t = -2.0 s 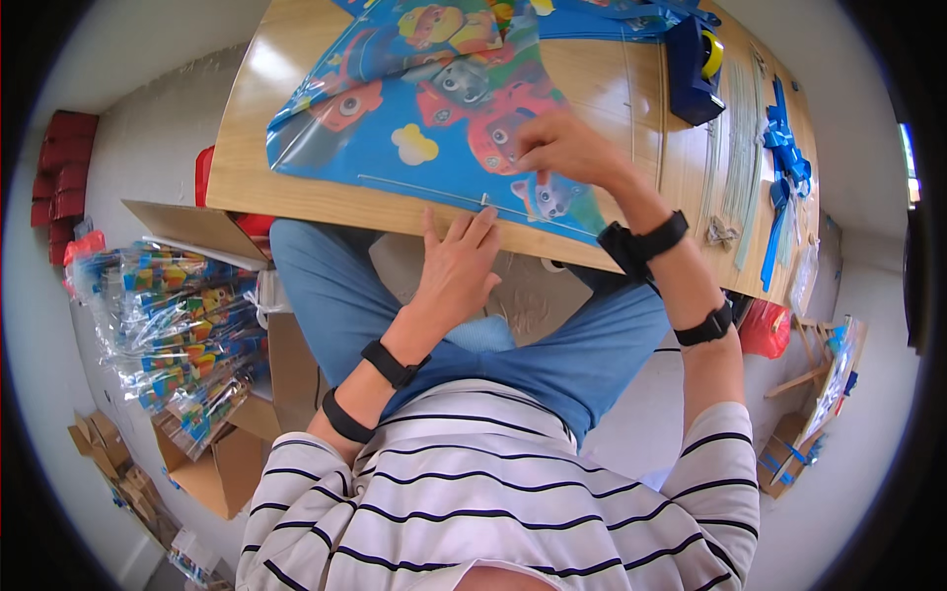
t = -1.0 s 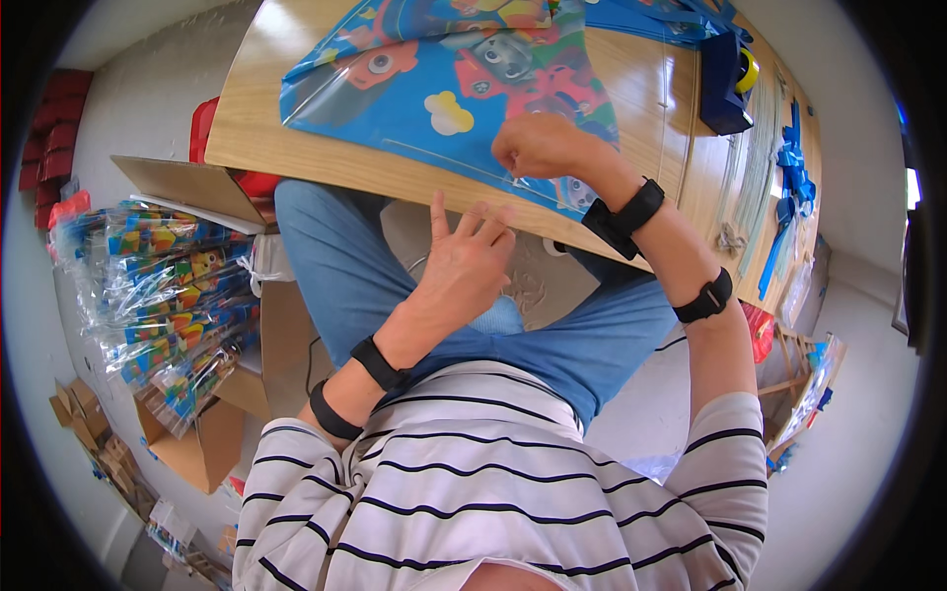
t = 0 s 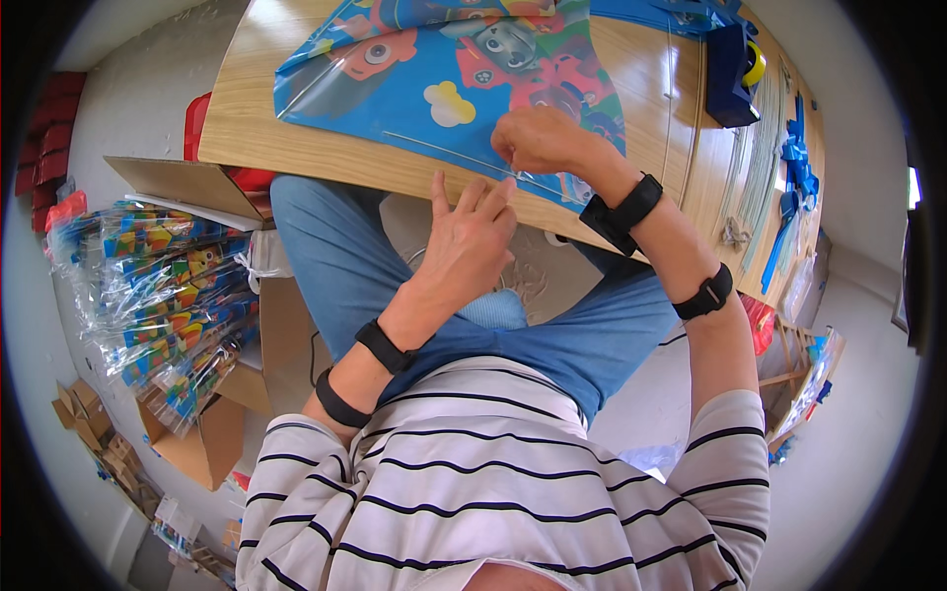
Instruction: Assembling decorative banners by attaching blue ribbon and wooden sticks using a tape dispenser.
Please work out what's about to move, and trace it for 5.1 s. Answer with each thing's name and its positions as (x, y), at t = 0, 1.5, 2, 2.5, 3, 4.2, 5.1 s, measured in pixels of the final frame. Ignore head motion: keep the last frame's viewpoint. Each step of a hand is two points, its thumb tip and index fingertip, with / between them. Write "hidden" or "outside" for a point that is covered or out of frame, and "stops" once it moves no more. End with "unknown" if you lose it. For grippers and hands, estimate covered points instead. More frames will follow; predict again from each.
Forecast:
blue cartoon-printed kite banner: (466, 71) (464, 64) (476, 52) (464, 49) (467, 84) (815, 58) (456, 87)
left hand: (499, 254)/(505, 219) (507, 247)/(512, 206) (504, 249)/(508, 203) (501, 240)/(507, 203) (360, 191)/(347, 164) outside outside
right hand: (523, 160)/(518, 156) (511, 158)/(524, 151) (509, 158)/(520, 153) (526, 182)/(539, 161) (536, 226)/(536, 217) (900, 291)/(904, 263) (674, 114)/(677, 111)

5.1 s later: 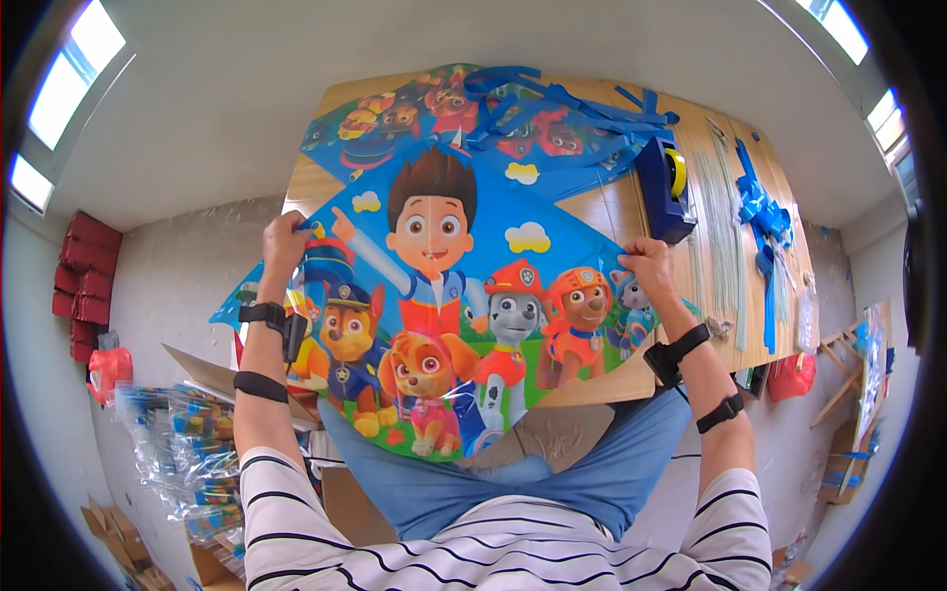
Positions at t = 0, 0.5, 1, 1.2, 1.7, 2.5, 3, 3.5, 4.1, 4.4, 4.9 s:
blue cartoon-printed kite banner: (436, 310) (441, 304) (448, 294) (448, 293) (451, 294) (433, 305) stops
blue ribbon strip: hidden hidden (480, 80) (474, 82) (488, 42) (374, 368) (393, 384) (381, 394) (388, 422) (396, 420) (403, 414)
left hand: (306, 235)/(302, 228) (326, 231)/(321, 218) (428, 365)/(418, 311) (473, 397)/(470, 335) (495, 380)/(496, 325) (382, 408)/(378, 389) (381, 432)/(371, 413) (369, 452)/(360, 429) (357, 427)/(351, 414) (365, 424)/(349, 397) (373, 424)/(378, 417)
right hand: (620, 259)/(622, 254) (604, 239)/(607, 226) (454, 150)/(463, 138) (472, 72)/(468, 65) (482, 14)/(460, 13) (357, 406)/(345, 370) (374, 392)/(351, 363) (367, 386)/(369, 342) (390, 435)/(386, 430) (392, 433)/(383, 425) (398, 431)/(390, 423)

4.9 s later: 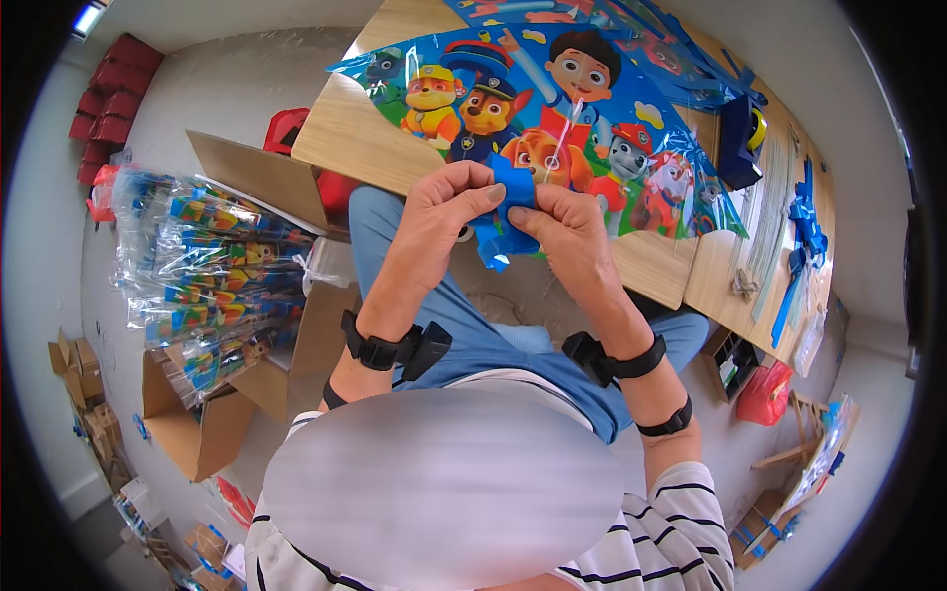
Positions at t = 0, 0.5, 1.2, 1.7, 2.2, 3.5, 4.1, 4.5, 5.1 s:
blue ribbon strip: (507, 207) (513, 206) (496, 205) (497, 212) (521, 207) (295, 147) (349, 88) (378, 25) (537, 40)
blue ribbon strip: hidden hidden hidden hidden hidden (641, 103) (615, 2) (624, 4) outside
left hand: (496, 189)/(500, 186) (493, 194)/(487, 173) (480, 187)/(469, 164) (457, 189)/(454, 180) (493, 212)/(492, 187) (256, 167)/(255, 161) (299, 101)/(298, 95) (366, 30)/(366, 20) (527, 8)/(527, 0)
right hand: (514, 212)/(504, 202) (515, 203)/(507, 203) (507, 207)/(503, 205) (521, 189)/(513, 185) (530, 180)/(513, 176) (640, 85)/(638, 87) (632, 14)/(643, 14) (668, 25)/(671, 21) (561, 38)/(555, 33)

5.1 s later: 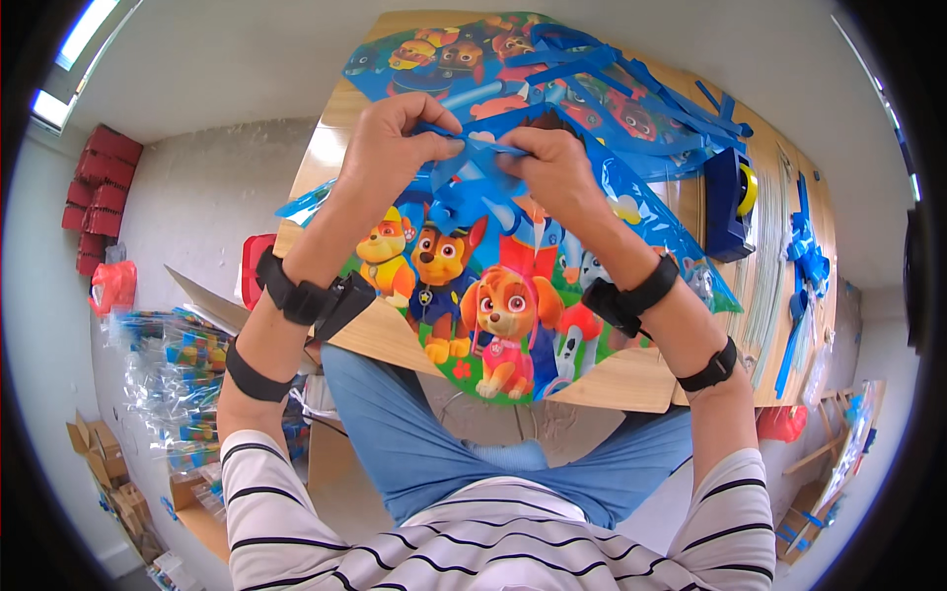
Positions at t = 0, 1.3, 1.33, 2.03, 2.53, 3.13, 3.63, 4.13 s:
blue cartoon-printed kite banner: (511, 251) (511, 251) (511, 251) (511, 251) (511, 251) (511, 251) (511, 251) (472, 217)
blue ribbon strip: (481, 160) (623, 346) (628, 350) (602, 393) (595, 408) (575, 407) (560, 405) (602, 357)
blue ribbon strip: (444, 155) (428, 119) stops
left hand: (453, 143)/(452, 132) (430, 252)/(421, 200) (447, 259)/(438, 210) outside outside unknown
right hand: (505, 162)/(498, 152) (643, 373)/(638, 369) (642, 376)/(637, 373) (616, 415)/(611, 414) (605, 424)/(602, 424) (569, 447)/(575, 449) (563, 431)/(570, 430) (640, 356)/(654, 338)

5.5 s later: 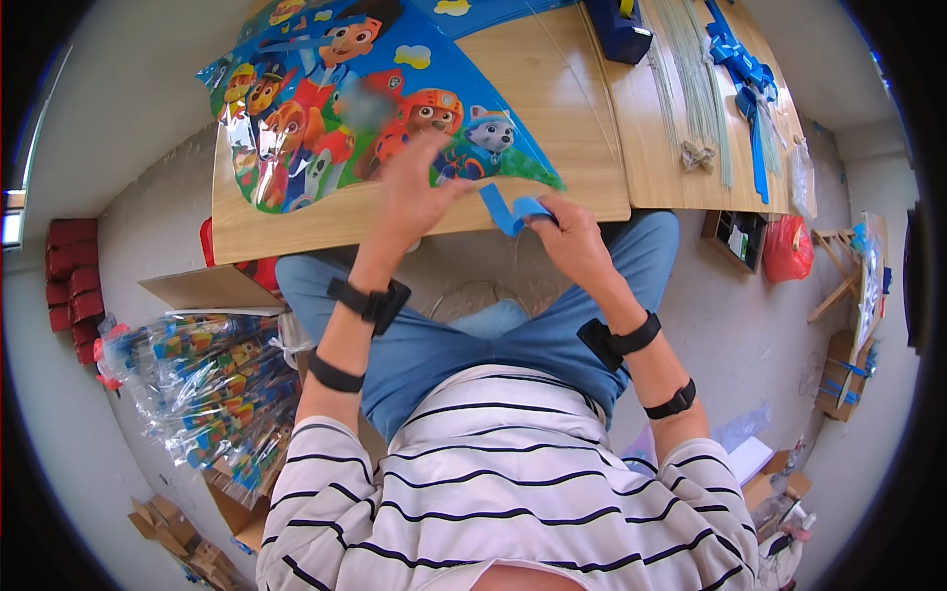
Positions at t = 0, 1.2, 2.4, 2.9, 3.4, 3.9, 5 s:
blue ribbon strip: (512, 216) (492, 227) (521, 187) stops
left hand: (463, 186)/(438, 133) (480, 205)/(472, 192) (501, 223)/(522, 195) (497, 222)/(523, 195) (496, 224)/(521, 193) (505, 229)/(523, 195) (510, 232)/(524, 202)
right hand: (529, 215)/(529, 206) (494, 267)/(498, 270) (506, 256)/(507, 256) (536, 175)/(542, 170) (528, 178)/(541, 172) (528, 180)/(539, 174) (635, 27)/(639, 31)

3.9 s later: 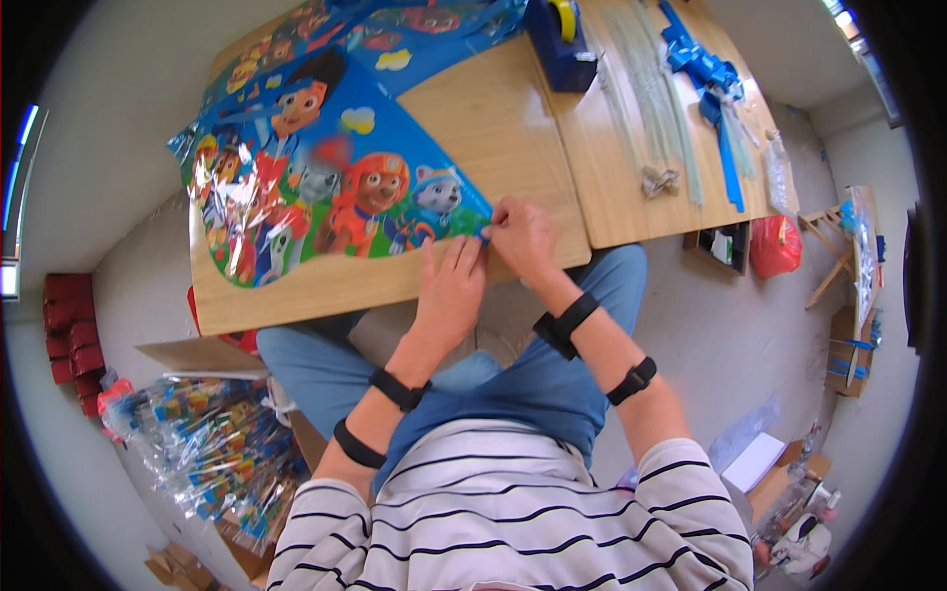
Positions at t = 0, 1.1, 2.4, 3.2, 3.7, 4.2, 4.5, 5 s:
piece of clear tape: hidden (586, 60) (599, 95) (492, 231) stops
left hand: (468, 285)/(482, 249) (474, 287)/(484, 256) (474, 286)/(486, 254) (475, 282)/(483, 251) (473, 287)/(486, 250) (476, 285)/(486, 247) (480, 284)/(486, 246) (490, 291)/(486, 254)
right hand: (489, 230)/(499, 223) (587, 49)/(592, 53) (596, 97)/(600, 103) (494, 230)/(499, 227) (491, 229)/(498, 228) (496, 229)/(499, 229) (498, 226)/(502, 227) (499, 215)/(501, 228)

